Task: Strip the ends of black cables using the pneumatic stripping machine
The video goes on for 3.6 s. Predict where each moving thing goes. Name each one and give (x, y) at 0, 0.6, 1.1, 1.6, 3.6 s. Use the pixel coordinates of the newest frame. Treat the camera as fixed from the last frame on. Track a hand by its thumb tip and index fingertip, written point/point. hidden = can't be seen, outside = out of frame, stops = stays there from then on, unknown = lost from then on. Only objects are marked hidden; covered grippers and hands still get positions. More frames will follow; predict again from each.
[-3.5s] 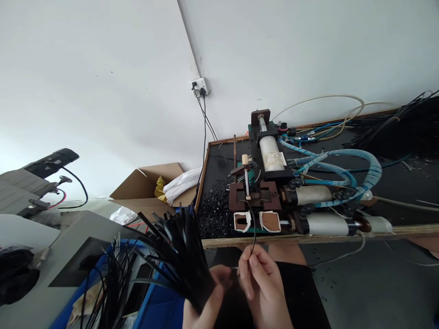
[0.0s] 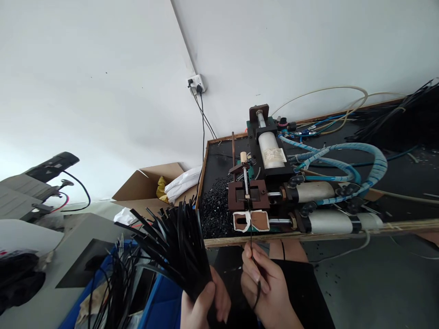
bundle of black cables: (181, 254) (187, 264) (183, 257) (182, 253) hidden
black cable: hidden (218, 263) (249, 252) (250, 250) hidden
left hand: (214, 279)/(218, 288) (217, 290)/(219, 291) (221, 278)/(221, 283) (214, 278)/(217, 270) unknown
right hand: (251, 249)/(248, 254) (230, 263)/(226, 254) (247, 255)/(240, 266) (251, 248)/(244, 247) (251, 248)/(251, 259)

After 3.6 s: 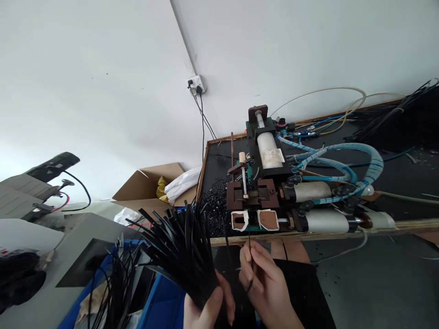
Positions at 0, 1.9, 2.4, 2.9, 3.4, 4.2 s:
black cable: hidden (248, 251) (247, 247) (256, 246) (258, 245) hidden
right hand: (249, 247)/(248, 258) (247, 253)/(242, 267) (246, 238)/(242, 249) (256, 241)/(251, 256) (259, 239)/(257, 254) (237, 255)/(240, 275)

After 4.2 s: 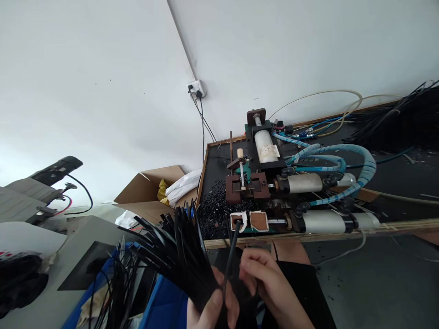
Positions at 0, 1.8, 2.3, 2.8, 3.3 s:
bundle of black cables: (185, 260) hidden hidden (165, 295) (185, 270)
black cable: (232, 252) (251, 249) (245, 276) (242, 291) hidden
right hand: (236, 255)/(239, 275) (251, 243)/(246, 254) (227, 268)/(228, 280) (252, 291)/(259, 315) (214, 265)/(216, 271)

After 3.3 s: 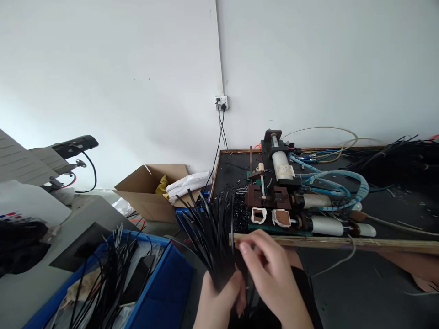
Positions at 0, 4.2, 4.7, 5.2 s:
right hand: (243, 241)/(240, 249) (264, 234)/(261, 245) (263, 234)/(258, 249) (237, 261)/(243, 275)

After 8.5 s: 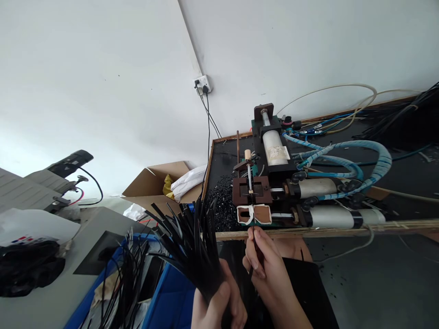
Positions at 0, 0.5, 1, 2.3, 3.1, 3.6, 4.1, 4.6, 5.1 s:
bundle of black cables: (195, 252) (194, 260) (195, 259) (207, 249) (202, 263) (205, 254) (208, 246) (210, 238) (210, 235)
black cable: (254, 244) (254, 269) hidden hidden hidden hidden hidden hidden hidden
black cable: hidden hidden (233, 251) (256, 245) hidden hidden hidden hidden hidden
black cable: hidden hidden hidden hidden hidden (230, 248) (248, 246) (251, 242) (251, 239)
left hand: (224, 281)/(230, 274) (223, 287)/(230, 301) (235, 282)/(233, 292) (237, 294)/(239, 259) (225, 293)/(232, 302) unknown
right hand: (255, 227)/(249, 239) (239, 239)/(241, 253) (233, 260)/(224, 279) (254, 231)/(253, 243) (226, 261)/(239, 269) (230, 258)/(235, 274) (244, 248)/(242, 265) (253, 232)/(249, 240) (251, 228)/(248, 235)

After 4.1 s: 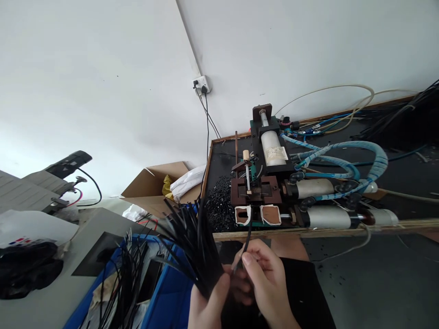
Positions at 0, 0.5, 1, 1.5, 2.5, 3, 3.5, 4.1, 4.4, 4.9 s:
bundle of black cables: (205, 248) (208, 239) (208, 237) (209, 238) (182, 263) (209, 260) (202, 251) (197, 247) (199, 247) (189, 252)
right hand: (242, 250)/(240, 266) (251, 233)/(247, 242) (249, 230)/(245, 237) (249, 229)/(245, 236) (233, 268)/(233, 279) (225, 271)/(229, 285) (246, 255)/(237, 272) (251, 241)/(246, 256) (251, 239)/(245, 256) (247, 242)/(242, 263)

